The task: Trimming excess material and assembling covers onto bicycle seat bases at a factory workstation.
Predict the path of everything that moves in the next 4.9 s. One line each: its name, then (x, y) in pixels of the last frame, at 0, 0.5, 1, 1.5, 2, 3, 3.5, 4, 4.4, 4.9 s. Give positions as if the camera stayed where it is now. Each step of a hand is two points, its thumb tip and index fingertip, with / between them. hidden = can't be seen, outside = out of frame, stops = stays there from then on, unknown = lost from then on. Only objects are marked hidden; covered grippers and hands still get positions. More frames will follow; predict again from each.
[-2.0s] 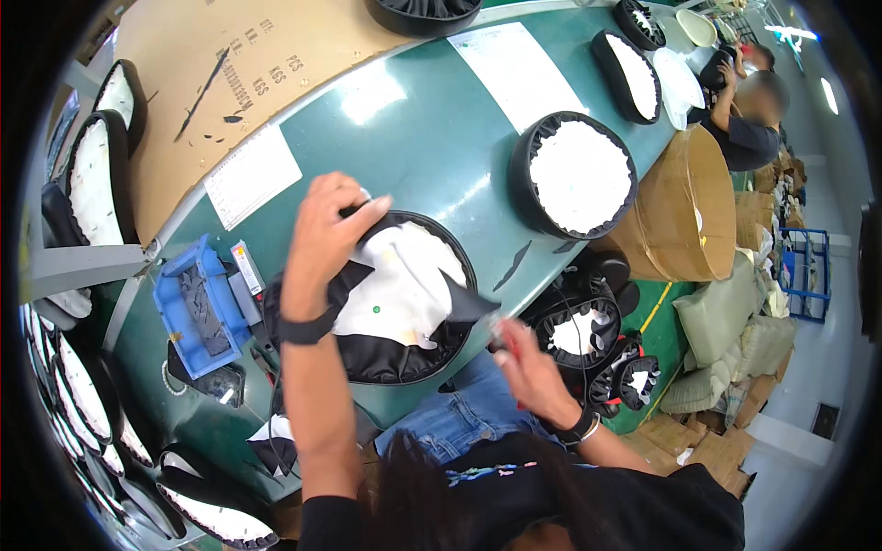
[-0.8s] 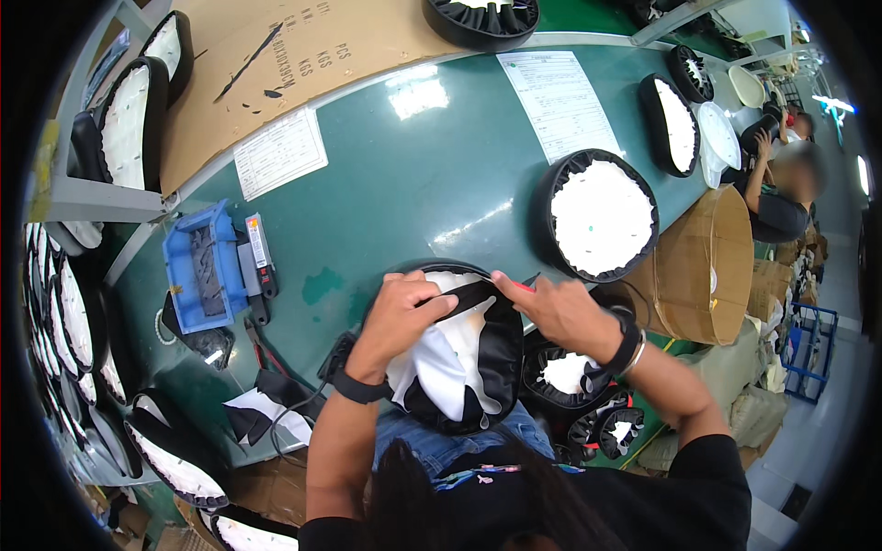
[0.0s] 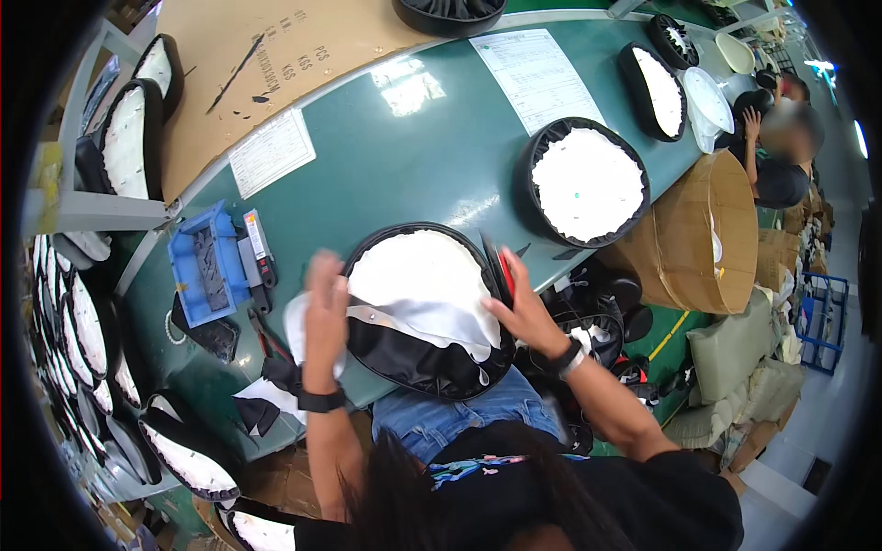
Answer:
red utility knife: (503, 273) (500, 230) (520, 295) (491, 257) (501, 297) (488, 86) (452, 85) (523, 236) (476, 266) (473, 285)
black bicycle seat with white base: (427, 309) (408, 316) (414, 313) (435, 334) (419, 329) (84, 341) (93, 338) stops
black bicycle seat with white base: (449, 12) (449, 12) (449, 12) (449, 12) (449, 12) (449, 12) (442, 21) (416, 293) (430, 337) (432, 333)
left hand: (330, 285)/(313, 264) (469, 275)/(452, 272) (435, 282)/(422, 290) (374, 303)/(364, 313) (401, 307)/(366, 308) (99, 396)/(103, 374) (241, 260)/(259, 255) (376, 334)/(347, 323) (422, 290)/(407, 286) (415, 304)/(405, 307)
right hand: (492, 304)/(513, 250) (506, 250)/(496, 207) (527, 325)/(518, 285) (506, 272)/(478, 243) (509, 323)/(500, 280) (472, 60)/(482, 50) (437, 75)/(441, 80) (505, 262)/(518, 233) (490, 288)/(477, 254) (497, 300)/(456, 283)

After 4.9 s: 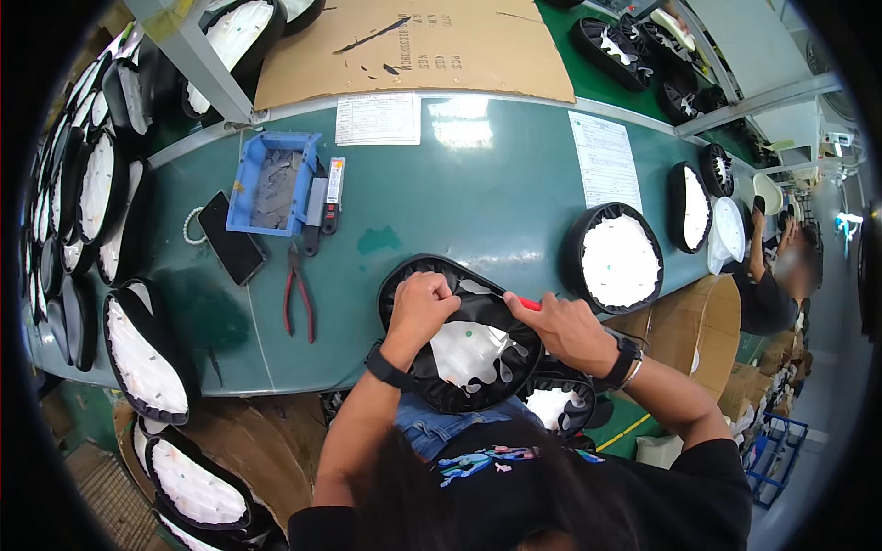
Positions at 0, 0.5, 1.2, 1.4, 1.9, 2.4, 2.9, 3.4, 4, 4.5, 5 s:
red utility knife: (521, 302) (542, 318) (543, 326) (529, 340) (522, 359) (519, 328) (515, 288) (495, 267) (521, 360) (503, 256) (493, 306)
black bicycle seat with white base: (462, 335) (458, 338) (452, 330) (445, 330) (438, 324) (430, 302) (453, 337) (444, 334) (443, 306) (438, 325) (426, 342)
black and white fabric offcut: hidden hidden hidden hidden hidden hidden hidden hidden (353, 301) (398, 289) (374, 310)
left hand: (457, 303)/(447, 302) (480, 320)/(455, 320) (495, 314)/(475, 313) (475, 288)/(474, 293) (518, 275)/(504, 283) (527, 276)/(508, 277) (442, 287)/(422, 286) (460, 283)/(443, 285) (244, 248)/(252, 264) (364, 301)/(356, 293) (469, 321)/(453, 322)
right hand: (535, 321)/(507, 295) (552, 335)/(528, 306) (545, 346)/(537, 310) (530, 361)/(532, 325) (518, 377)/(534, 343) (514, 357)/(535, 322) (528, 304)/(509, 277) (507, 286)/(482, 256) (511, 388)/(523, 351) (490, 290)/(502, 240) (509, 330)/(497, 293)

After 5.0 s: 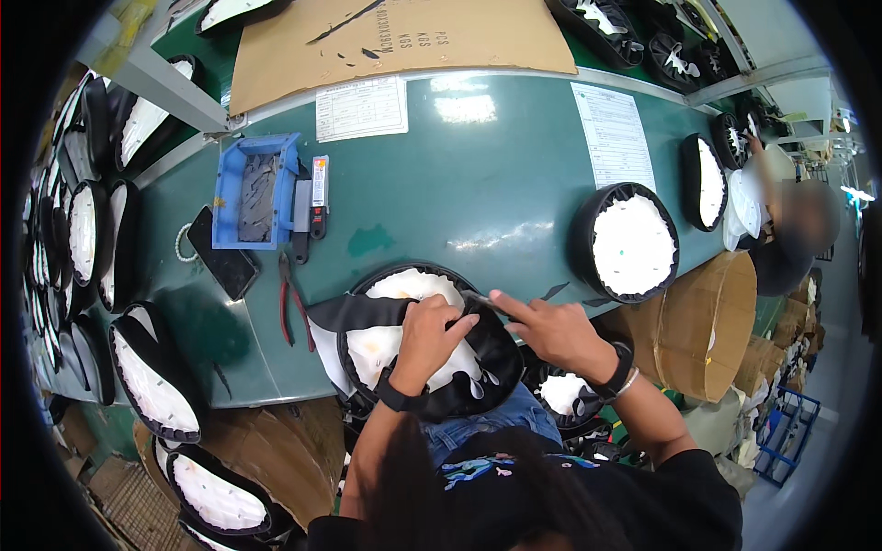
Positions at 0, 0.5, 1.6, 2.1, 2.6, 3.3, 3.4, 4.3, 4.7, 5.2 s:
red utility knife: (496, 304) (522, 345) (522, 320) (497, 262) (552, 327) (589, 96) (597, 80) (505, 245) (518, 264) (527, 302)
black bicycle seat with white base: (430, 342) (422, 329) (417, 300) (449, 334) (446, 315) (84, 242) (72, 229) (91, 229) stops
black bicycle seat with white base: hidden hidden hidden (594, 28) (594, 28) (594, 28) (594, 28) (439, 286) (445, 328) (451, 324)
black and white fabric offcut: (372, 315) (372, 340) (474, 287) (468, 299) (419, 397) hidden hidden hidden hidden hidden
left hand: (472, 321)/(456, 322) (498, 349)/(486, 341) (485, 229)/(473, 238) (455, 269)/(442, 264) (376, 463)/(385, 440) (113, 308)/(88, 309) (88, 284)/(95, 272) (396, 241)/(388, 231) (463, 330)/(450, 323) (489, 313)/(477, 320)
right hand: (515, 329)/(499, 291) (530, 370)/(525, 338) (525, 348)/(533, 307) (514, 288)/(487, 255) (528, 349)/(566, 307) (577, 92)/(580, 88) (588, 75)/(592, 71) (512, 258)/(511, 238) (507, 285)/(520, 265) (542, 324)/(518, 293)

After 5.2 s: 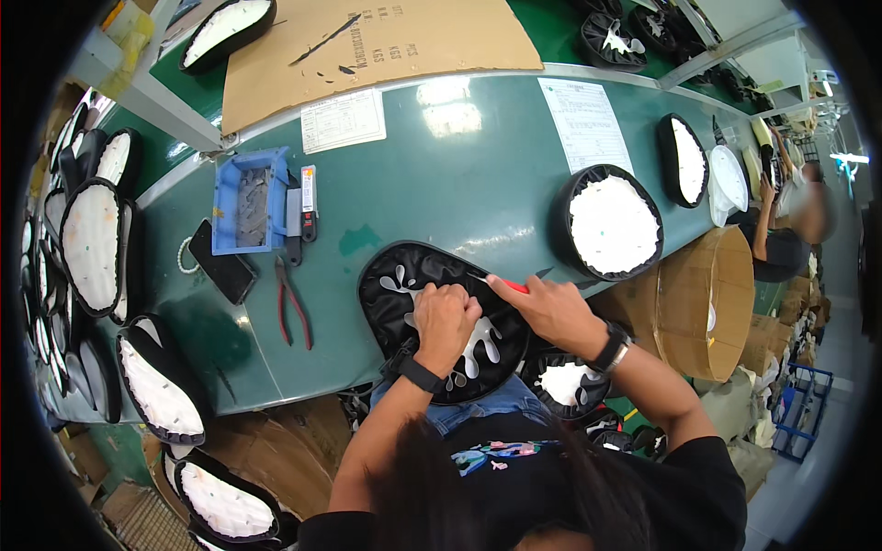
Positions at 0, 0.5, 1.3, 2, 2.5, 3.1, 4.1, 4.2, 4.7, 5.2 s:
red utility knife: (507, 285) (514, 294) (510, 335) (506, 297) (499, 307) (497, 269) (478, 253) (476, 253) (490, 306) (521, 357)
black bicycle seat with white base: (444, 322) (439, 325) (413, 330) (406, 298) (404, 293) (444, 345) (438, 343) (438, 343) (434, 332) (415, 313)
left hand: (473, 301)/(462, 308) (482, 302)/(474, 295) (473, 299)/(464, 301) (485, 281)/(476, 267) (466, 203)/(448, 207) (447, 240)/(433, 248) (433, 268)/(419, 269) (433, 270)/(419, 273) (393, 278)/(377, 275) (258, 301)/(251, 301)
right hand: (524, 306)/(496, 277) (531, 318)/(513, 283) (515, 363)/(516, 324) (513, 323)/(515, 285) (504, 332)/(511, 292) (513, 295)/(492, 257) (476, 281)/(481, 230) (476, 284)/(476, 234) (496, 334)/(489, 293) (520, 376)/(530, 343)

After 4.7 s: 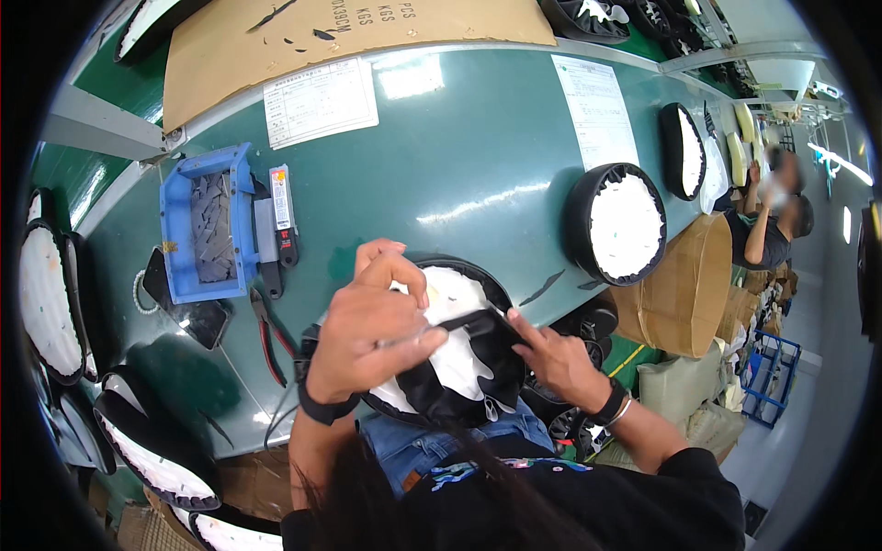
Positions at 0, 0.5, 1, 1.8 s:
red utility knife: (513, 324) (536, 366) (543, 255) (530, 345)
black bicycle seat with white base: (441, 342) (424, 316) (434, 313) (453, 322)
left hand: (438, 342)/(412, 335) (248, 358)/(239, 359) (491, 308)/(493, 292) (475, 288)/(439, 292)
right hand: (518, 352)/(512, 311) (535, 385)/(546, 352) (530, 287)/(557, 233) (529, 367)/(540, 325)

